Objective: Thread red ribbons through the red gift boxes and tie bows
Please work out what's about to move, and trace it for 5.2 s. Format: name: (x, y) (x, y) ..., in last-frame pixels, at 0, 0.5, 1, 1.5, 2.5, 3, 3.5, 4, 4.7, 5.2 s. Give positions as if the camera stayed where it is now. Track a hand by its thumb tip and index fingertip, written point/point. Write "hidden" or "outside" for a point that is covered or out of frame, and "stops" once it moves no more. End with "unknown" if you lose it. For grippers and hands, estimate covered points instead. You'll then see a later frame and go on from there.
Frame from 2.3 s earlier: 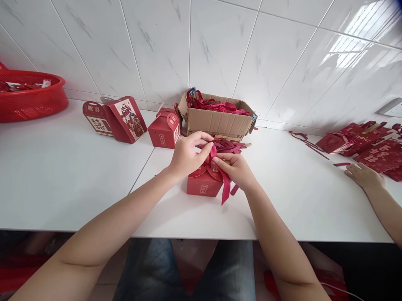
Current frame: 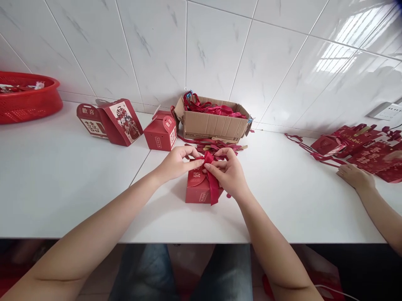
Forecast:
red satin ribbon: (209, 161) (204, 164) (205, 161) (208, 163) (206, 164) (205, 165) (204, 165) (203, 165) (205, 175) (202, 177)
left hand: (205, 161)/(200, 164) (203, 165)/(200, 163) (205, 162)/(202, 161) (206, 167)/(205, 157) (203, 167)/(204, 156) (202, 168)/(200, 168) (200, 166)/(202, 168) (198, 167)/(198, 169) (200, 176)/(202, 178) (196, 173)/(198, 174)
right hand: (205, 164)/(212, 158) (205, 166)/(203, 166) (205, 167)/(204, 165) (207, 164)/(206, 167) (205, 164)/(205, 172) (205, 164)/(202, 170) (205, 166)/(200, 172) (212, 167)/(209, 154) (212, 174)/(203, 171) (221, 176)/(203, 178)

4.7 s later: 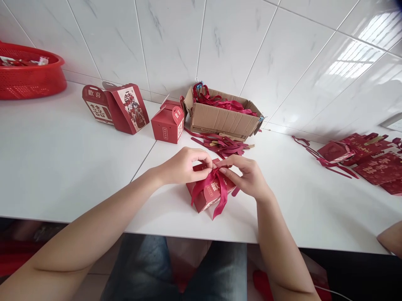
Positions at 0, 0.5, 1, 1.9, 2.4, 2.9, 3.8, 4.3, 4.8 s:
left hand: (209, 171)/(211, 173) (204, 167)/(207, 169) (206, 172)/(216, 165) (209, 173)/(217, 163) (213, 169)/(216, 160) (206, 165)/(213, 164) (209, 164)/(215, 150) stops
right hand: (222, 170)/(213, 166) (231, 173)/(213, 173) (226, 177)/(215, 170) stops

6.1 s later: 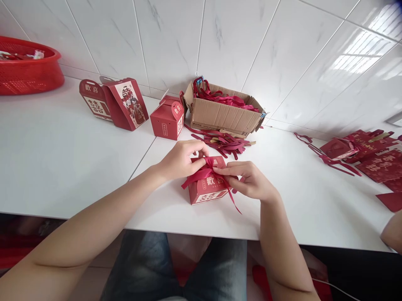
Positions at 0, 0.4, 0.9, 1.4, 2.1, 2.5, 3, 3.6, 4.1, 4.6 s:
small red gift box: (207, 182) (207, 183) (207, 182) (208, 183) (207, 176) (205, 175) (201, 170) (201, 170) (201, 169) (197, 170)
red satin ribbon: (210, 168) (211, 168) (210, 167) (213, 166) (211, 163) (215, 156) (209, 152) stops
left hand: (204, 158)/(206, 160) (203, 157)/(204, 160) (203, 156)/(203, 160) (203, 154)/(204, 155) (205, 150)/(210, 149) (214, 158)/(209, 159) (208, 150)/(202, 152) (208, 152)/(203, 153) stops
right hand: (229, 178)/(211, 173) (229, 180)/(211, 174) (229, 180)/(212, 170) (229, 170)/(219, 161) (224, 156)/(225, 151) (227, 152)/(230, 154) (221, 167)/(221, 165) (225, 163)/(221, 163) (222, 179)/(222, 185) (201, 183)/(204, 177)

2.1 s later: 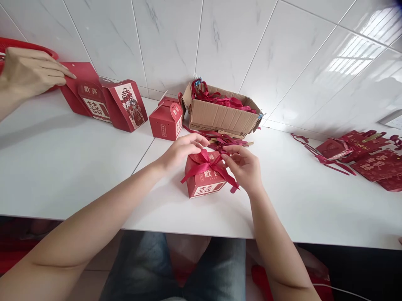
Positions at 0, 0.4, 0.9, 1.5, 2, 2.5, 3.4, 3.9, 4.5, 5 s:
small red gift box: (205, 176) (204, 176) (200, 170) (200, 170) (199, 170) (196, 170) (201, 174) stops
red satin ribbon: (209, 163) (213, 157) (208, 153) (208, 153) (205, 154) (205, 152) (203, 161) stops
left hand: (204, 151)/(209, 150) (213, 158)/(208, 159) (207, 151)/(201, 153) (207, 153)/(202, 153) (206, 153)/(200, 155) (208, 154)/(202, 154) (199, 156)/(205, 154) (203, 156)/(205, 156) (199, 151)/(202, 157) (199, 150)/(202, 155)
right hand: (223, 156)/(223, 151) (225, 153)/(228, 154) (219, 168)/(219, 165) (223, 163)/(219, 163) (220, 180)/(220, 185) (200, 183)/(203, 177) (221, 162)/(214, 145) (223, 165)/(211, 162) (225, 169)/(208, 167) (224, 172)/(205, 165)

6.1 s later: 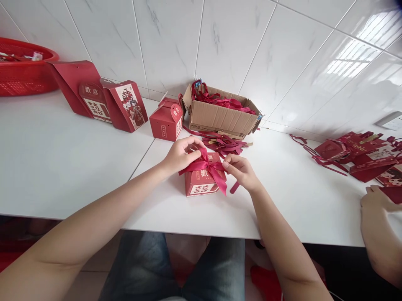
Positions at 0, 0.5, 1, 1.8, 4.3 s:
small red gift box: (203, 176) (205, 176) (206, 176) (216, 148) (280, 154)
red satin ribbon: (207, 164) (209, 164) (209, 165) (217, 144) (289, 145)
left hand: (202, 153)/(204, 151) (204, 152)/(202, 150) (198, 164)/(208, 147) (207, 161)/(202, 141) unknown
right hand: (223, 162)/(226, 170) (226, 156)/(231, 169) (232, 151)/(226, 156) (214, 168)/(230, 143) (253, 149)/(276, 139)

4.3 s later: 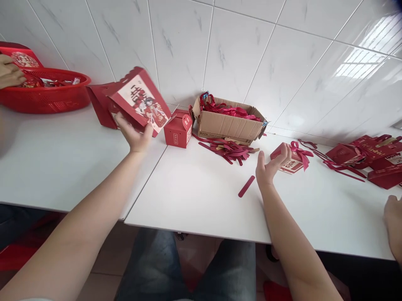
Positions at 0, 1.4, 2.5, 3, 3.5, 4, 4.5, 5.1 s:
red gift bag with wedding couple illustration: hidden (215, 168) (214, 185) (214, 185) (217, 161) (216, 163) stops
dark red handle strap: hidden hidden hidden (230, 149) (239, 153) (242, 159) (245, 164) (244, 168)
right hand: (259, 153)/(281, 143) (222, 168)/(228, 162) (225, 155)/(225, 150) (230, 147)/(228, 147) (237, 151)/(232, 152) (229, 149)/(225, 153) (228, 153)/(228, 156) (233, 156)/(232, 161)

